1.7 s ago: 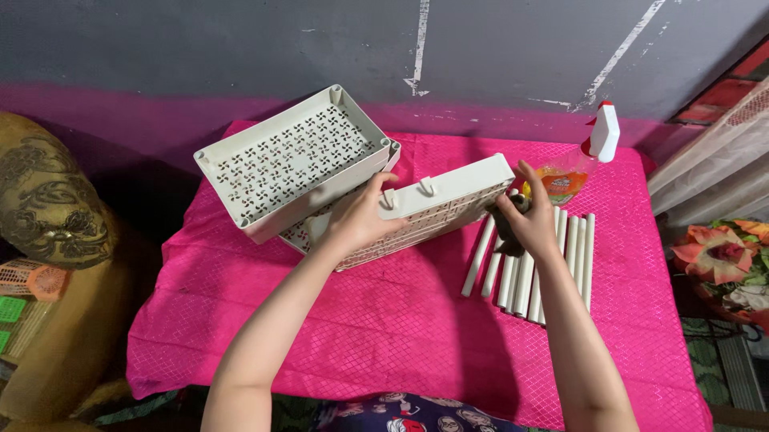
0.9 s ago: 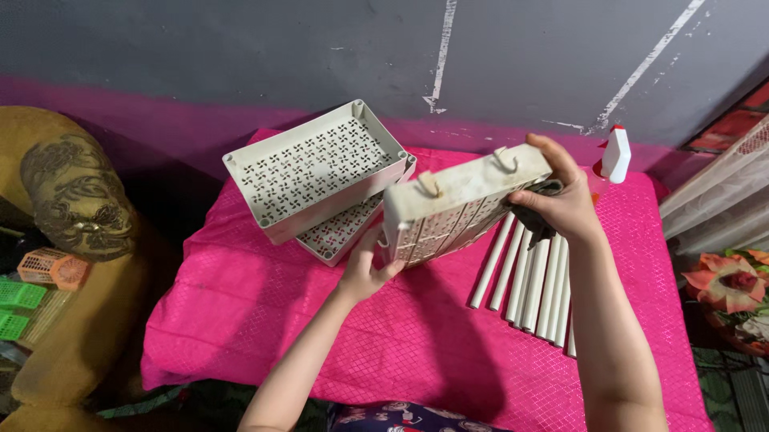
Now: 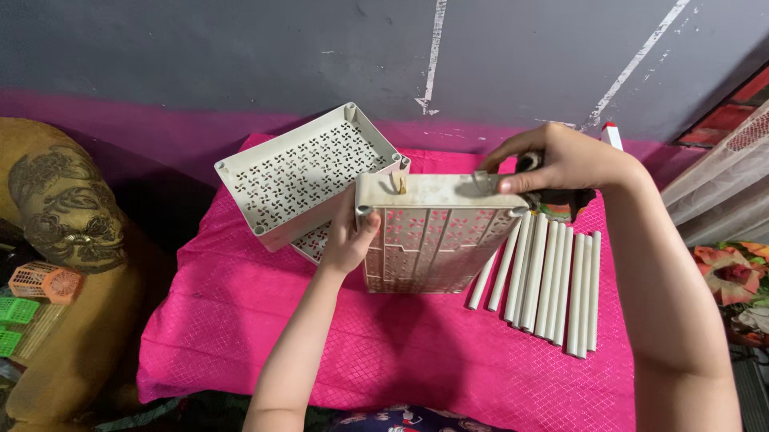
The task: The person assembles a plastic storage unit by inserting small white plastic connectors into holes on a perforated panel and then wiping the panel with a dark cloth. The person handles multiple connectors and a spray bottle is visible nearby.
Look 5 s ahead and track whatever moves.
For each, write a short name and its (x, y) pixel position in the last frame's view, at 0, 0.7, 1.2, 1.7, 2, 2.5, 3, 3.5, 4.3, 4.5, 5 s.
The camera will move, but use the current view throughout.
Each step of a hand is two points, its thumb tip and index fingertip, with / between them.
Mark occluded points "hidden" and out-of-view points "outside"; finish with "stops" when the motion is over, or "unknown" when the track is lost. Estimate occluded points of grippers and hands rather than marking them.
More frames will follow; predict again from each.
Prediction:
white perforated plastic tray: (435, 234) (433, 234) (438, 234) (411, 218) (415, 219) (435, 225) (434, 229) (431, 230) (423, 223) (400, 210) (417, 213)
dark cleaning cloth: (555, 192) (536, 192) (538, 159) (490, 253) (481, 257) (532, 151) (427, 174) (449, 183) (483, 135) (531, 173) (476, 254)
small white plastic hook: (483, 181) (476, 176) (495, 122) hidden hidden hidden hidden hidden hidden (463, 264) (463, 264)
small white plastic hook: (399, 182) (395, 185) (400, 193) (372, 174) (379, 174) (393, 187) (392, 180) (397, 170) (436, 105) (439, 148) (445, 220)
left hand: (375, 217)/(378, 176) (371, 222)/(370, 180) (375, 232)/(373, 187) (354, 213)/(348, 182) (359, 212)/(353, 180) (377, 226)/(368, 184) (383, 221)/(374, 189) (384, 218)/(373, 183) (372, 224)/(358, 186) (348, 215)/(330, 182) (369, 212)/(358, 186)
right hand: (501, 193)/(484, 168) (475, 192)/(476, 165) (496, 137)/(500, 122) (468, 248)/(477, 238) (462, 269)/(473, 253) (493, 151)/(497, 127) (395, 208)/(391, 173) (394, 195)/(399, 165) (438, 124)/(437, 97) (492, 159)/(501, 144) (461, 265)/(468, 252)

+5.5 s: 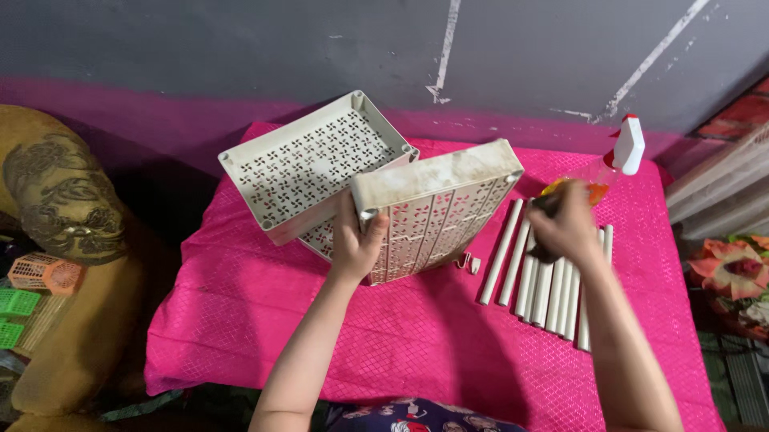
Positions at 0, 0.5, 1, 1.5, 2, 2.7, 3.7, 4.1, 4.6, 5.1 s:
white perforated plastic tray: (433, 214) (436, 222) (441, 215) (454, 215) (454, 218) (429, 230) (463, 214) (463, 214) (463, 215) (438, 223)
dark cleaning cloth: (544, 226) (367, 195) (371, 189) (374, 194) (380, 188) (476, 170) (375, 195) (361, 192) (379, 187) (454, 168)
left hand: (383, 217)/(370, 183) (394, 222)/(372, 184) (399, 228)/(382, 194) (404, 229)/(388, 202) (405, 238)/(389, 198) (398, 239)/(383, 201) (401, 231)/(385, 190) (405, 232)/(403, 202) (408, 237)/(390, 196) (406, 233)/(382, 189)
right hand: (528, 211)/(556, 192) (399, 216)/(377, 188) (368, 228)/(371, 206) (372, 228)/(375, 208) (375, 223)/(373, 211) (462, 162)/(467, 159) (378, 235)/(375, 212) (366, 225)/(364, 207) (379, 217)/(374, 201) (436, 172)/(447, 158)

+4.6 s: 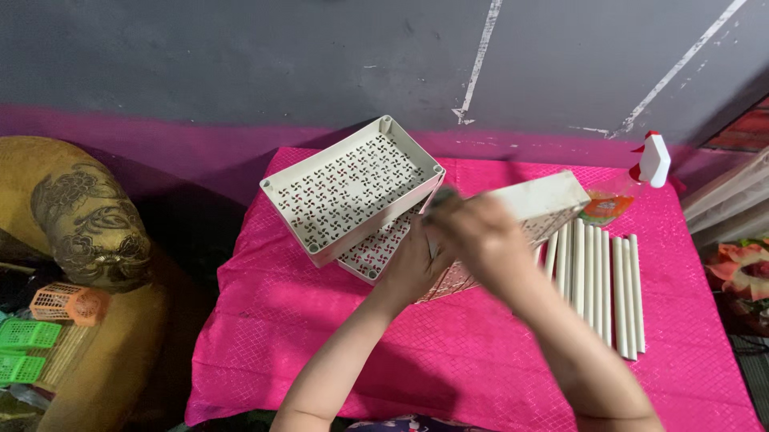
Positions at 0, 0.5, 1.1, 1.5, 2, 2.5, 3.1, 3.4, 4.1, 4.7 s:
white perforated plastic tray: (514, 226) (490, 235) (491, 236) (487, 237) (487, 234) (499, 230) (513, 225) (495, 230) (493, 237) (489, 240)
dark cleaning cloth: (441, 204) (515, 183) (479, 193) (549, 198) (552, 181) (457, 199) (444, 215) (468, 199) (479, 200) (498, 192)
right hand: (441, 233)/(438, 218) (497, 188)/(507, 174) (463, 208)/(469, 193) (526, 196)/(538, 188) (545, 180)/(553, 173) (448, 220)/(453, 205) (442, 247)/(442, 226) (459, 227)/(463, 214) (476, 223)/(479, 210) (485, 200)/(491, 191)

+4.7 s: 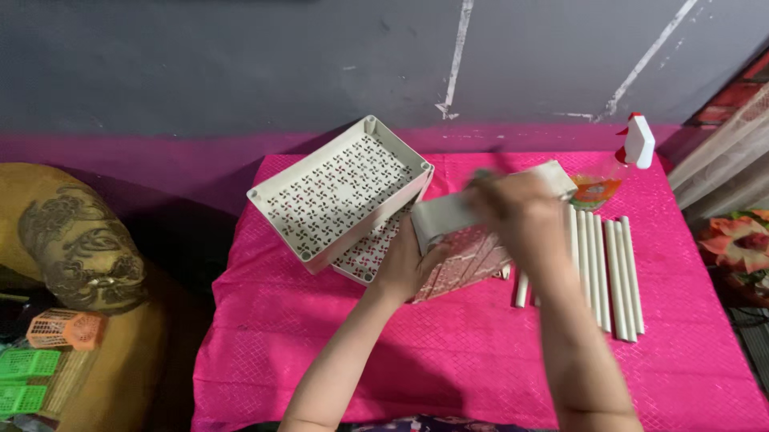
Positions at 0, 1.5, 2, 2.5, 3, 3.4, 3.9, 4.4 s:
white perforated plastic tray: (478, 234) (450, 243) (451, 240) (450, 239) (451, 237) (453, 249) (458, 240) (456, 238)
dark cleaning cloth: (483, 186) (492, 198) (478, 194) (531, 187) (545, 195) (531, 209) (552, 196) (534, 205)
left hand: (447, 246)/(421, 213) (402, 246)/(390, 203) (405, 247)/(388, 205) (401, 247)/(389, 204) stops
right hand: (470, 195)/(475, 185) (473, 222)/(486, 208) (454, 217)/(469, 208) (503, 197)/(519, 190) (541, 172)/(548, 167) (525, 228)/(540, 211) (576, 178)/(568, 176) (545, 176)/(544, 174)

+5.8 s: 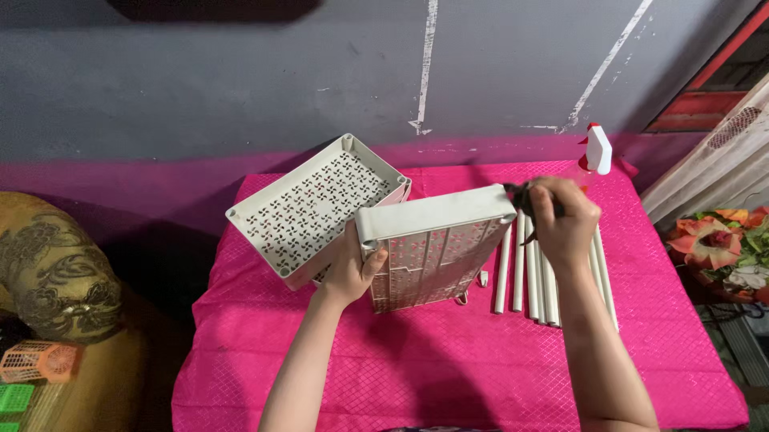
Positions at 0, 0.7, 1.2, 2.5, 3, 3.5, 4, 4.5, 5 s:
white perforated plastic tray: (433, 247) (435, 249) (440, 245) (448, 242) (447, 244) (455, 241) (436, 246) stops
dark cleaning cloth: (525, 204) (523, 200) (367, 215) (365, 209) (375, 217) (368, 212) (495, 191) (523, 190) (498, 253)
left hand: (381, 257)/(367, 213) (385, 259)/(370, 211) (391, 247)/(365, 211) (402, 251)/(391, 219) (404, 252)/(386, 210) (407, 252)/(400, 230) (399, 252)/(378, 198) (393, 259)/(375, 213) (386, 260)/(369, 215)
right hand: (534, 188)/(534, 184) (542, 170)/(538, 176) (359, 220)/(379, 214) (357, 230)/(366, 217) (375, 241)/(379, 228) (372, 247)/(363, 235) (474, 187)/(490, 185) (507, 179)/(514, 176) (492, 215)/(487, 211)

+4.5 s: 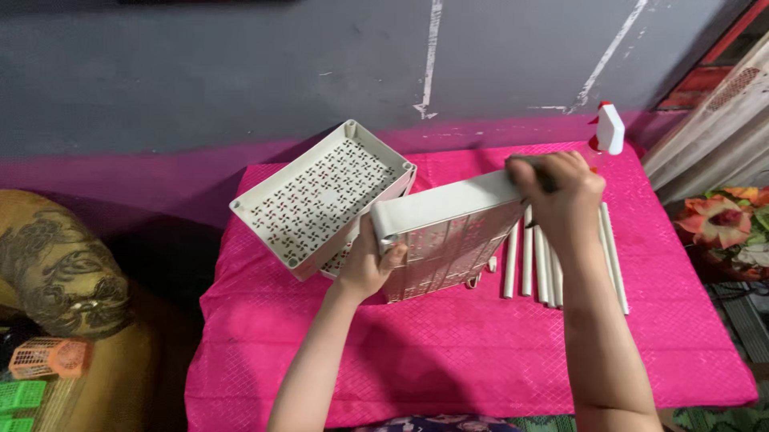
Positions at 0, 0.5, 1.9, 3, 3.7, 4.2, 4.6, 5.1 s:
white perforated plastic tray: (449, 238) (450, 233) (403, 244) (420, 220) (454, 203) (458, 198) (453, 191) (453, 191)
dark cleaning cloth: (532, 175) (505, 239) (498, 230) (514, 210) (507, 228) (518, 230) (523, 266) (527, 284)
small white plastic hook: (472, 281) (472, 281) (472, 281) (472, 281) (472, 281) (472, 281) (472, 281) (477, 266)
left hand: (402, 250)/(381, 204) (395, 252)/(375, 206) (303, 286)/(314, 252) (362, 250)/(320, 211) (401, 222)/(376, 174) (406, 227)/(370, 184) (477, 283)/(470, 274) (475, 270)/(469, 267)
right hand: (516, 165)/(523, 161) (499, 202)/(493, 198) (491, 258)/(479, 209) (499, 232)/(498, 190) (487, 232)/(485, 207) (499, 238)/(503, 205) (508, 273)/(514, 255) (526, 269)/(529, 262)

